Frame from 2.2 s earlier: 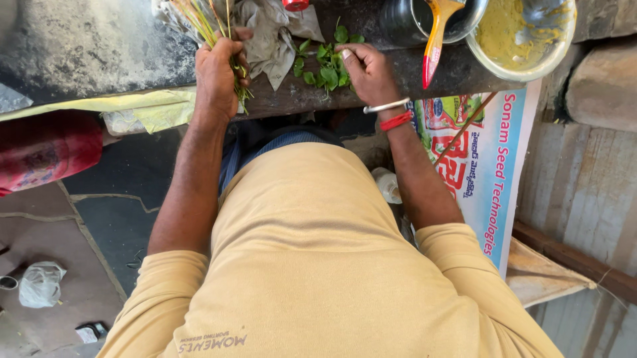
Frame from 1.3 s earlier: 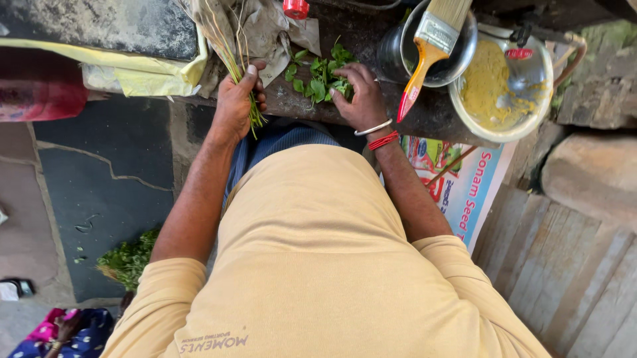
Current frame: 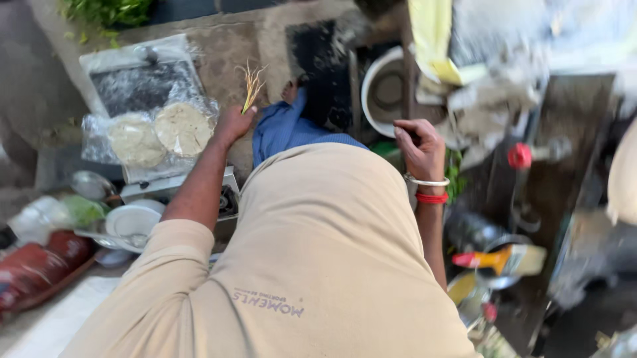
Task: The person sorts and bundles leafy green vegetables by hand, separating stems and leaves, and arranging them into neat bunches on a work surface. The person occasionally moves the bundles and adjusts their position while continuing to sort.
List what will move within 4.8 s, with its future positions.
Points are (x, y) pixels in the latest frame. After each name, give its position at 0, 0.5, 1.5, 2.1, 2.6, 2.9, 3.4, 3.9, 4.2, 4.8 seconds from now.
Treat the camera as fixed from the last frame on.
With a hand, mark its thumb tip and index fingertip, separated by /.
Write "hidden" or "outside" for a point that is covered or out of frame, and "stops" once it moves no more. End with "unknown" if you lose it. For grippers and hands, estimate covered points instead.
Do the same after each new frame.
bunch of stripped stems with roots: (249, 99) (197, 118) (117, 96) (90, 18) (117, 29) (124, 30) (107, 15) (111, 17) (109, 17) (101, 11)
left hand: (256, 110)/(250, 117) (207, 121)/(213, 125) (109, 91)/(111, 88) (86, 8)/(91, 11) (115, 19)/(115, 20) (124, 20)/(125, 21) (108, 9)/(111, 9) (110, 10)/(115, 12) (108, 10)/(112, 13) (100, 4)/(106, 8)
right hand: (399, 131)/(398, 125) outside outside outside outside outside outside outside outside outside

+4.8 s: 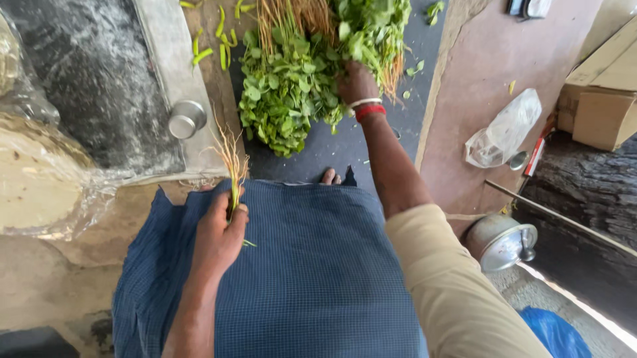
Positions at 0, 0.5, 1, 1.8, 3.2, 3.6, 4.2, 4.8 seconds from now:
bunch of stripped stems with roots: (235, 186) (231, 193) (233, 191) (227, 191) outside hidden hidden hidden
left hand: (245, 207)/(242, 191) (237, 212)/(237, 198) (236, 211)/(238, 196) (232, 206)/(237, 200) outside unknown
right hand: (338, 75)/(345, 65) (366, 81)/(375, 82) (383, 69)/(387, 67) (340, 96)/(353, 79) outside outside unknown

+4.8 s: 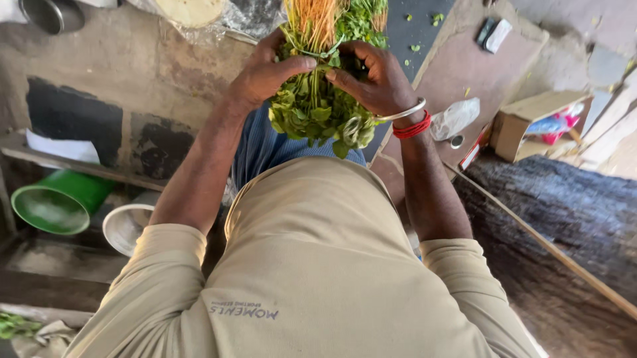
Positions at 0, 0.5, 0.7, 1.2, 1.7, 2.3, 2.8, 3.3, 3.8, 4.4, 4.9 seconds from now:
large leafy bunch with long orange roots: (317, 74) (248, 78) (231, 82) (213, 90) (195, 97) (163, 105) (124, 112) (137, 117) (147, 105) (129, 127) (128, 127)
left hand: (310, 67)/(310, 39) (234, 66)/(238, 46) (220, 70)/(224, 51) (203, 73)/(209, 61) (182, 85)/(186, 72) (128, 92)/(143, 74) (86, 95)/(91, 75) (104, 102)/(114, 89) (105, 97)/(99, 81) (107, 114)/(116, 99) (106, 113)/(116, 97)
right hand: (332, 72)/(336, 49) (262, 52)/(263, 46) (238, 55)/(243, 53) (203, 64)/(201, 61) (188, 82)/(188, 72) (157, 80)/(157, 72) (111, 83)/(108, 77) (121, 89)/(99, 79) (120, 85)/(127, 92) (129, 108)/(134, 114) (112, 110)/(105, 101)

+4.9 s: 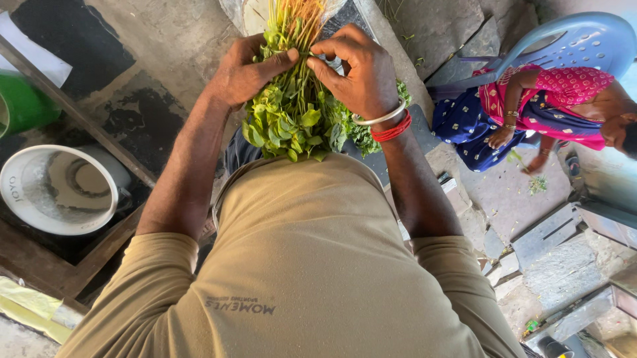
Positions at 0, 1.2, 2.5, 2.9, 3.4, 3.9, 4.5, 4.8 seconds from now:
large leafy bunch with long orange roots: (293, 80) (307, 83) (317, 131) (342, 155) (326, 165) (307, 181) (275, 149) (273, 129)
left hand: (294, 59)/(289, 54) (294, 64)/(284, 55) (301, 139)/(312, 119) (341, 173)/(335, 138) (330, 181)/(318, 157) (314, 197)/(310, 185) (276, 149)/(279, 142) (274, 131)/(279, 123)
right hand: (315, 61)/(319, 53) (357, 55)/(349, 60) (333, 110)/(323, 101) (353, 119)/(344, 101) (413, 57)/(369, 69) (336, 162)/(320, 158) (312, 149)/(307, 139) (307, 135)/(303, 134)

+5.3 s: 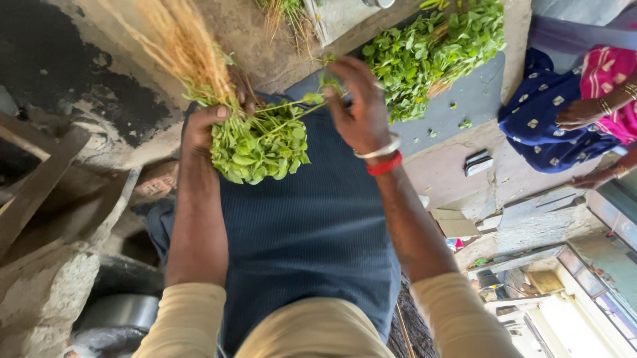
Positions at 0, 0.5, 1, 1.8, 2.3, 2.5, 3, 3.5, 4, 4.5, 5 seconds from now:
large leafy bunch with long orange roots: (234, 109) (221, 86) (214, 74) (193, 96) (193, 100) (205, 100) (219, 104) (213, 134) outside hidden outside
small bunch of leafy sprigs: (289, 10) (289, 10) (289, 10) outside (309, 68) (356, 61) (327, 69) (453, 86) outside hidden hidden
left hand: (228, 113)/(236, 84) (227, 97)/(237, 76) (232, 80)/(211, 47) (199, 108)/(192, 72) (200, 111)/(201, 83) (210, 111)/(211, 86) (223, 114)/(223, 85) (202, 154)/(215, 125) outside unknown
right hand: (325, 95)/(328, 77) (302, 77)/(306, 63) (282, 38)/(288, 34) (266, 24)/(279, 4) (316, 84)/(321, 77) (341, 81)/(351, 77) (328, 83)/(335, 83) (421, 112)/(417, 104) (314, 12)/outside unknown

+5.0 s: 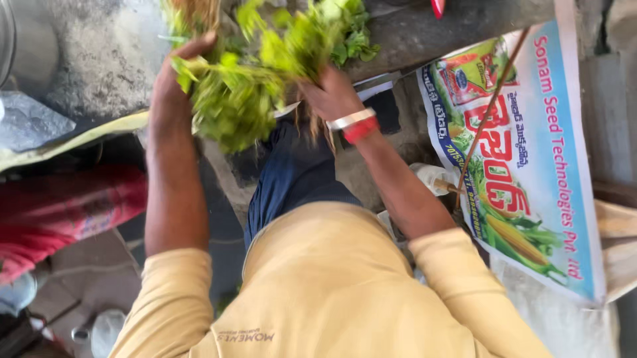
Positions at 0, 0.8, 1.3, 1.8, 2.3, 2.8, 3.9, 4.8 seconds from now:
large leafy bunch with long orange roots: (219, 75) (212, 23) stops
small bunch of leafy sprigs: (297, 52) (300, 25) (300, 25) (300, 25) (300, 25) (300, 25) (300, 25) (288, 22)
small pile of plucked leaves: (352, 38) (352, 38) (352, 38) (352, 38) (352, 38) (352, 38) (352, 38) (350, 13)
paintbrush with orange and red handle: (438, 6) (438, 6) (438, 6) (438, 6) (438, 6) (438, 6) outside outside
left hand: (205, 40)/(211, 40) (223, 106)/(210, 121) (339, 136)/(347, 129) (324, 158)/(327, 156) (302, 152)/(303, 147) outside outside (293, 40)/(280, 30)
right hand: (304, 85)/(304, 79) (371, 134)/(369, 131) (460, 162)/(454, 167) (498, 164)/(493, 176) (468, 100)/(472, 101) outside outside (354, 37)/(344, 28)

